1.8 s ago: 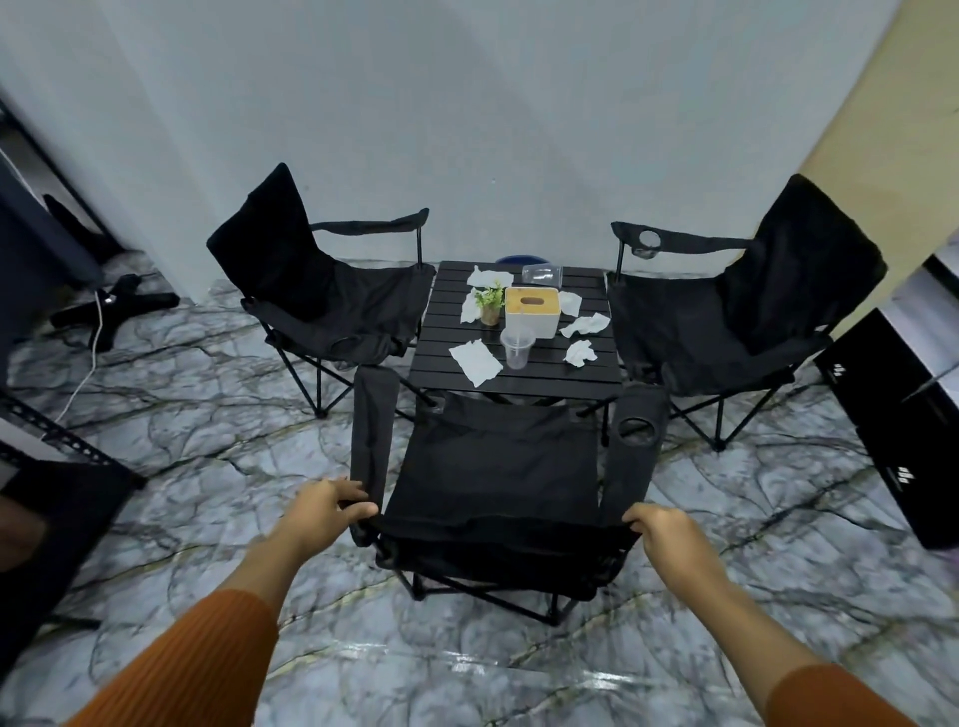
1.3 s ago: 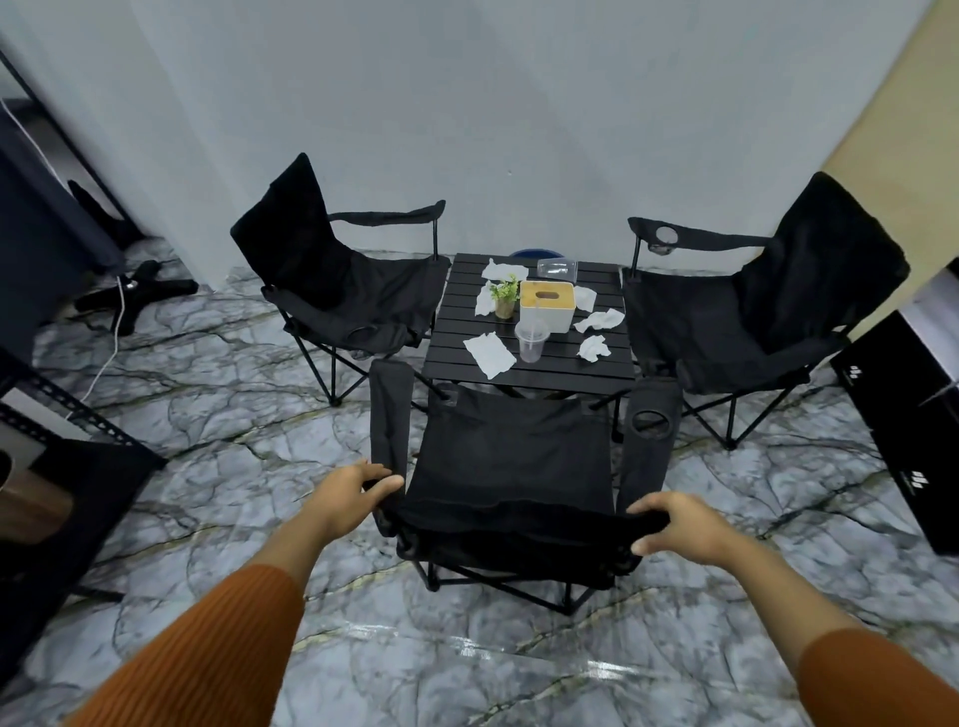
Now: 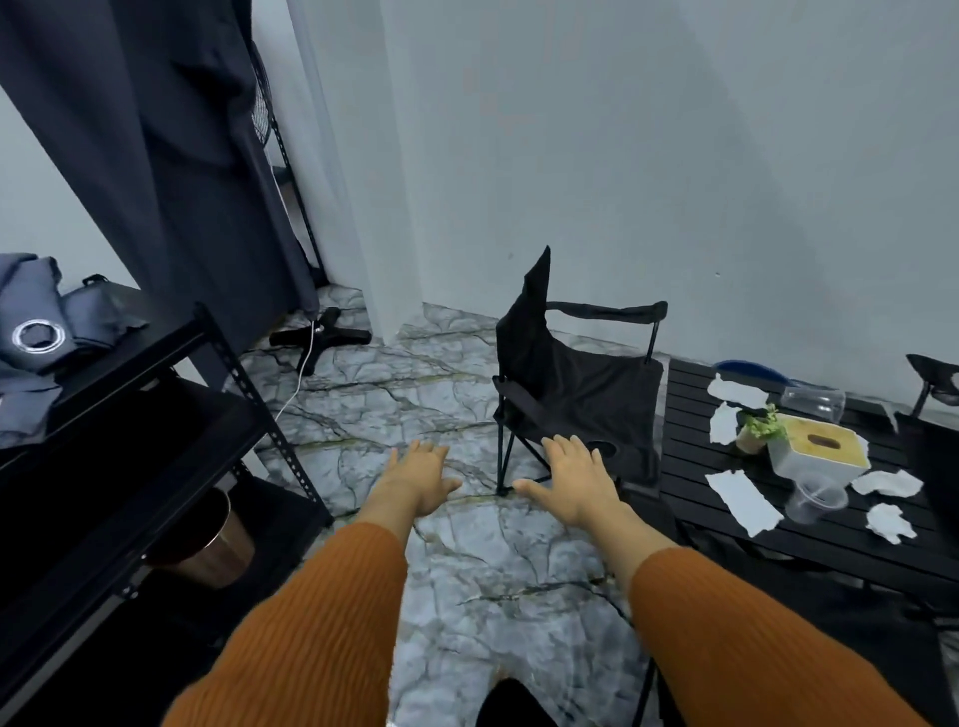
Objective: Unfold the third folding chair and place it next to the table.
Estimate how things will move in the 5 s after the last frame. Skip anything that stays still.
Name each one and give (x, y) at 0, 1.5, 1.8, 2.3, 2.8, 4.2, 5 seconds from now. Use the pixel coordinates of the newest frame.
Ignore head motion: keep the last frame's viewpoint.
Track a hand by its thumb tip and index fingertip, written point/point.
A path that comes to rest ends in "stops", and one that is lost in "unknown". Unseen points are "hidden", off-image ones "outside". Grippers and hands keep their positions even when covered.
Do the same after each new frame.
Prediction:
black folding chair: (577, 382) (577, 382) (577, 382) (577, 382) (572, 378) (572, 406) (572, 406)
left hand: (459, 476)/(444, 440) (489, 241)/(499, 231) (536, 237)/(549, 230) (551, 257)/(575, 265) (540, 248)/(539, 260) (583, 287)/(590, 296) (598, 401)/(626, 397)
right hand: (515, 476)/(548, 435) (515, 255)/(543, 256) (548, 254)/(575, 257) (546, 279)/(559, 313) (491, 324)/(491, 319) (561, 330)/(571, 345) (573, 429)/(601, 456)

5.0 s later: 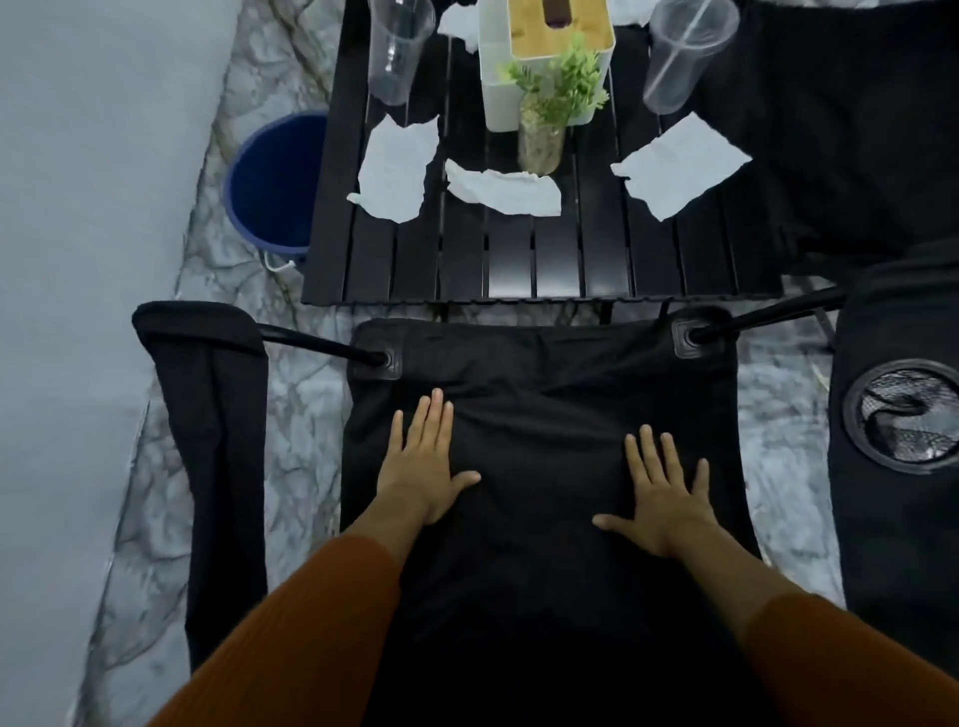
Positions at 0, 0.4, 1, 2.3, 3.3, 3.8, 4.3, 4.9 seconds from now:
left hand: (479, 467)/(444, 400) (468, 547)/(434, 477) (301, 457)/(302, 399) (257, 526)/(246, 521) (56, 605)/(22, 526) unknown
right hand: (590, 512)/(632, 434) (563, 595)/(608, 523) (364, 617)/(364, 531) (277, 640)/(294, 648) (257, 626)/(305, 519) unknown

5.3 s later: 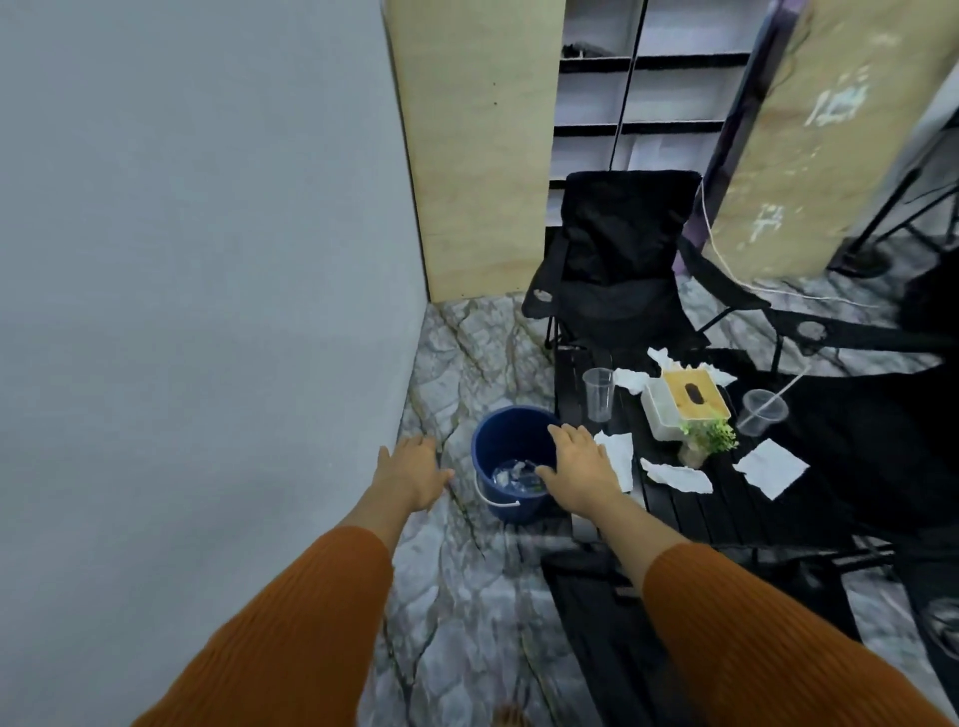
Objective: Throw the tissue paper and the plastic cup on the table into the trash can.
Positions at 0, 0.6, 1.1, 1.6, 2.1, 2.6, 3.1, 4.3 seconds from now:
white tissue: (617, 456) (617, 456) (617, 456) (623, 462) (580, 431) (507, 439) hidden hidden
crumpled white tissue: (677, 477) (677, 477) (677, 477) (678, 478) (607, 443) (531, 452) hidden hidden
small white tissue: (631, 381) (631, 381) (631, 381) (631, 381) (631, 381) (631, 381) (631, 381) (617, 367)
left hand: (453, 466)/(431, 434) (569, 366)/(572, 343) (614, 431)/(618, 414) (623, 473)/(626, 446) (576, 425)/(584, 422) (505, 445)/(510, 441) (519, 390)/(522, 388) (604, 365)/(605, 367)
right hand: (542, 464)/(554, 422) (640, 407)/(665, 399) (654, 462)/(675, 459) (663, 479)/(670, 469) (611, 448)/(607, 439) (531, 460)/(537, 450) (557, 409)/(556, 406) (602, 391)/(633, 396)

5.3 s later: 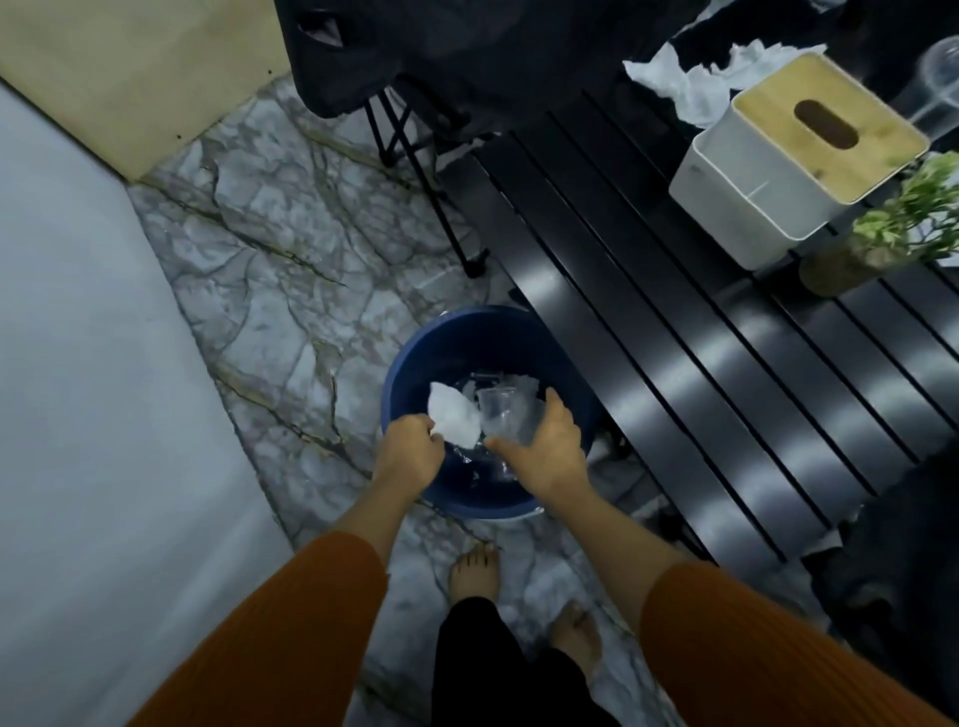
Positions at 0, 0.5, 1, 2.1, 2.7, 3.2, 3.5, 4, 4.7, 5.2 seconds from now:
flat white tissue: (958, 212) (958, 212) (958, 212) (958, 212) (958, 212) (958, 212) (958, 212) (958, 212) (937, 211) outside
crumpled white tissue: (677, 84) (677, 84) (677, 84) (689, 42) (525, 190) (471, 389) (499, 393) hidden hidden hidden
crumpled white tissue: (764, 60) (764, 60) (764, 60) outside (602, 164) (527, 371) (531, 416) hidden hidden hidden
lidded plastic cup with straw: (933, 85) (933, 85) (933, 85) (933, 85) (933, 85) (933, 85) (933, 85) (933, 85) outside outside
left hand: (431, 431)/(430, 430) (470, 254)/(476, 255) (686, 31)/(676, 29) (670, 44)/(682, 35) (517, 189)/(512, 191) (450, 424)/(448, 396) (466, 354)/(462, 338) outside/(938, 1) outside outside
right hand: (486, 437)/(549, 387) (587, 301)/(586, 266) outside (814, 7)/(798, 4) (624, 196)/(619, 185) (530, 428)/(534, 383) (598, 385)/(597, 354) outside (924, 228)/outside outside

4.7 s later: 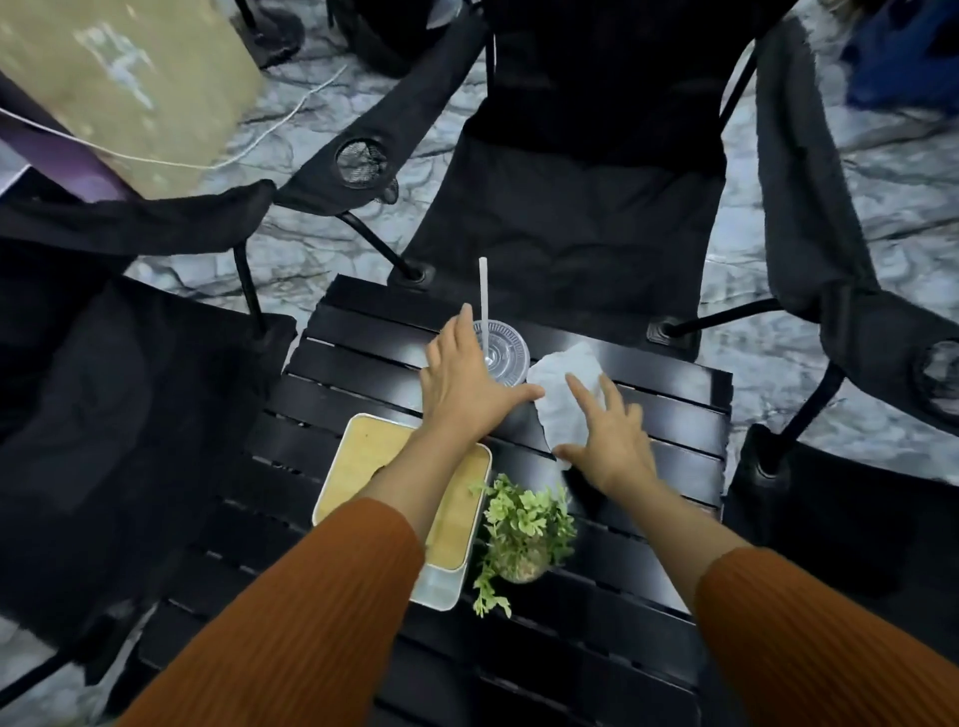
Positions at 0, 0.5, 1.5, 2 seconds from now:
flat white tissue: (566, 397) (575, 407) outside outside
lidded plastic cup with straw: (496, 357) (497, 341) outside outside
left hand: (544, 388)/(463, 303) (548, 375)/(463, 298) outside outside
right hand: (559, 446)/(570, 378) (601, 436)/(584, 431) outside outside

